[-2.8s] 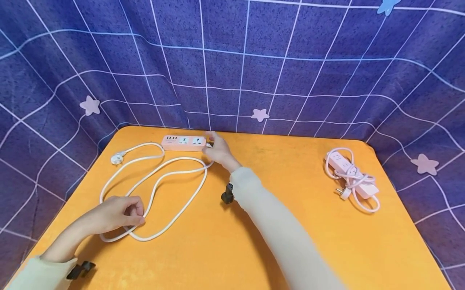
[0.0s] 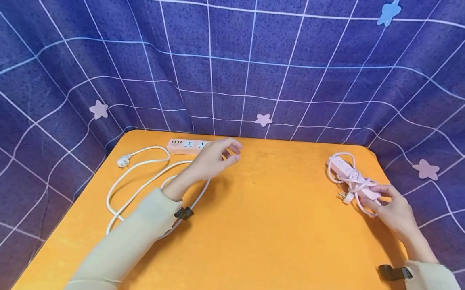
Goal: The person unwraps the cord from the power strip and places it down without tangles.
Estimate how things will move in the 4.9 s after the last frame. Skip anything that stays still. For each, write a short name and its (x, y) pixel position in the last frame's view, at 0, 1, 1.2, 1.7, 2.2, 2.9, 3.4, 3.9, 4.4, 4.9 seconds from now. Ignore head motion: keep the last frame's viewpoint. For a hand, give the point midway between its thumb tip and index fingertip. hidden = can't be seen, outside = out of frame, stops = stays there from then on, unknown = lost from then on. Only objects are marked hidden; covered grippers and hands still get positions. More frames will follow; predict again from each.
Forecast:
pale pink power strip with pink cord: (354, 180) (352, 177) (353, 178) (354, 177) (355, 176) (331, 145) (296, 132) (278, 130) (281, 133) (279, 137)
left hand: (237, 153) (321, 193) (337, 196) (346, 197) (343, 198) (303, 178) (271, 170) (255, 166) (249, 160) (237, 152)
right hand: (361, 196) (353, 187) (355, 187) (358, 188) (361, 183) (341, 160) (309, 145) (294, 141) (298, 147) (298, 150)

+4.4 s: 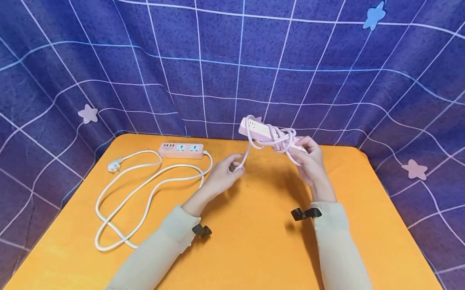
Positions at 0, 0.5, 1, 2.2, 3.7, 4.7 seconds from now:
pale pink power strip with pink cord: (271, 135) (269, 139) (267, 143) (267, 144) (270, 144) (275, 141)
left hand: (241, 163) (229, 154) (223, 146) (210, 130) (211, 138) (219, 171)

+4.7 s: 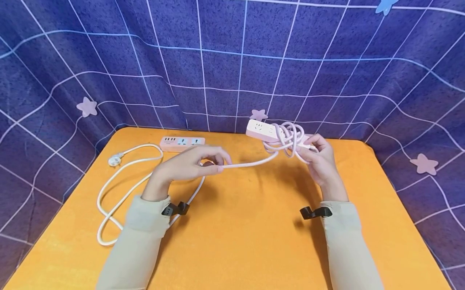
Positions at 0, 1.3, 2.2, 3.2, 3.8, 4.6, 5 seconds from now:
left hand: (221, 167) (220, 180) (229, 173) (255, 164) (254, 164) (251, 160) (248, 155)

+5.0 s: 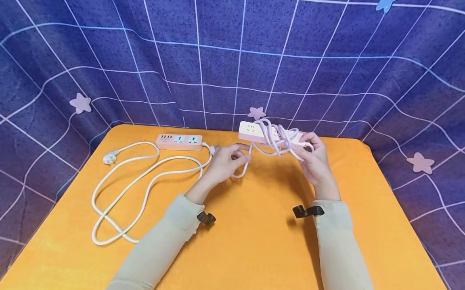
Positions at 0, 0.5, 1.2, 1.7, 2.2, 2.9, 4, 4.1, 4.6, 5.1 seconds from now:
pale pink power strip with pink cord: (273, 137) (273, 138) (273, 138) (271, 142) (271, 143) (276, 139) (284, 133) (284, 133) (280, 139) (281, 138)
left hand: (246, 153) (243, 152) (240, 144) (235, 133) (233, 128) (236, 138) (234, 170) (235, 174) (234, 186) (226, 190)
right hand: (291, 145) (292, 145) (292, 145) (291, 148) (289, 148) (294, 144) (303, 141) (303, 141) (299, 145) (300, 145)

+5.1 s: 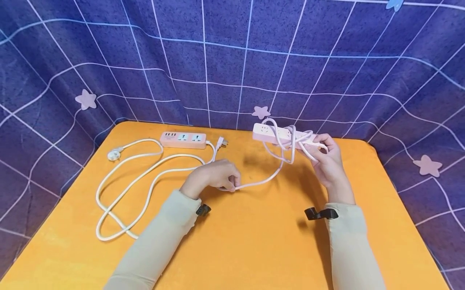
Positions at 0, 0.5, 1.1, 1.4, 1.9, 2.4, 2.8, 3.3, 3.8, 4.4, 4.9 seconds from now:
left hand: (229, 189) (228, 188) (250, 172) (257, 166) (260, 172) (259, 169) (257, 165) (253, 161) (250, 149) (251, 121) (255, 98)

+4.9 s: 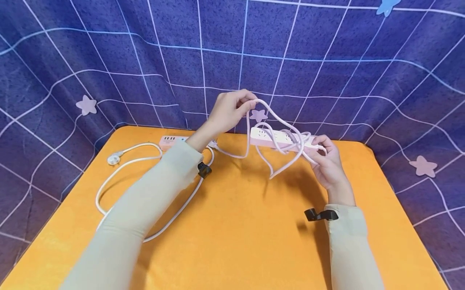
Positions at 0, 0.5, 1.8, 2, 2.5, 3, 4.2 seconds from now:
pale pink power strip with pink cord: (284, 140) (286, 139) (290, 135) (291, 134) (291, 133) (291, 133) (287, 136)
left hand: (252, 102) (249, 95) (240, 166) (237, 178) (226, 219) (204, 225) (244, 145)

